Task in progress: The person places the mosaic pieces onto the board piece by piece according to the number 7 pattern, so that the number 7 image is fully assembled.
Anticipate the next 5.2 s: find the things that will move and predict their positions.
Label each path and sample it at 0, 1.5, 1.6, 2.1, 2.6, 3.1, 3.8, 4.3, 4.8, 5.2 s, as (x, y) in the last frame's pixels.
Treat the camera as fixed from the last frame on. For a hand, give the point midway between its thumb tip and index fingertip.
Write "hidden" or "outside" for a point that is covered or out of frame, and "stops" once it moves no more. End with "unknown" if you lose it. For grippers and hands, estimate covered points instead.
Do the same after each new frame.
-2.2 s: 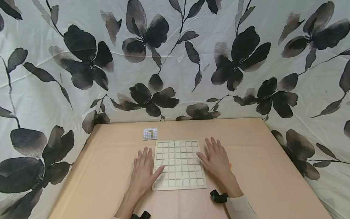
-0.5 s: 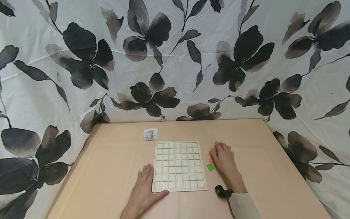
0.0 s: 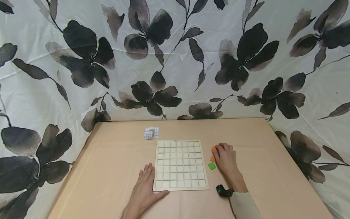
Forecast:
orange square mosaic tile: (214, 149) (214, 152) (214, 152) (214, 152) (212, 152) (211, 150) (205, 147) (201, 146) (196, 147) (192, 147)
right hand: (214, 150) (214, 153) (214, 153) (214, 153) (213, 153) (211, 151) (205, 148) (201, 146) (195, 147) (191, 147)

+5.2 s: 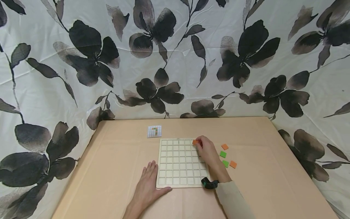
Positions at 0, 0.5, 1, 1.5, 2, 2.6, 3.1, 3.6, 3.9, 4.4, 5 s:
orange square mosaic tile: (195, 142) (191, 143) (186, 143) (182, 143) (178, 145) (176, 147) stops
right hand: (195, 143) (190, 143) (186, 144) (181, 144) (177, 145) stops

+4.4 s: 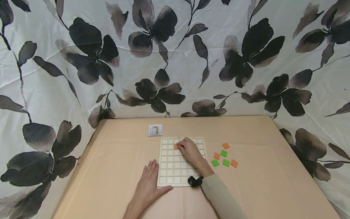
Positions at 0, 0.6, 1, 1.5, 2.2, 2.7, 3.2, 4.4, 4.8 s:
right hand: (176, 146) (177, 146) (179, 145) (183, 146) (192, 147) (197, 147) (201, 146) (215, 146) (219, 147)

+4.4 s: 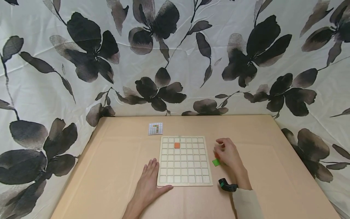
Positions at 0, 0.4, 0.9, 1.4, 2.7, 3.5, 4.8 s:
green square mosaic tile: (225, 153) (225, 153) (225, 153) (225, 153) (223, 150) (216, 144) (202, 139)
right hand: (216, 145) (220, 146) (224, 151) (224, 154) (223, 149) (217, 145) (203, 139)

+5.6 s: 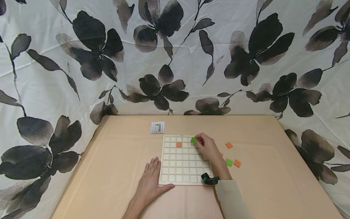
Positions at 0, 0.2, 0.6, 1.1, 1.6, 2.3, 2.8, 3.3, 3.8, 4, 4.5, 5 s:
green square mosaic tile: (194, 141) (192, 141) (189, 143) (186, 144) stops
right hand: (194, 141) (193, 142) (189, 143) (186, 144) (186, 144) (185, 145) (185, 145) (187, 143) (191, 143) (193, 142) (197, 141) (205, 139)

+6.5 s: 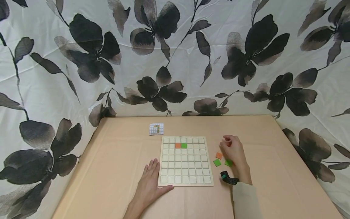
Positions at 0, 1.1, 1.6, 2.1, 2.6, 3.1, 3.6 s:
orange square mosaic tile: hidden (228, 145) (227, 145) (227, 144) (227, 144) (224, 143) (221, 141)
right hand: (222, 140) (228, 145) (227, 146) (227, 145) (227, 144) (224, 143) (220, 141)

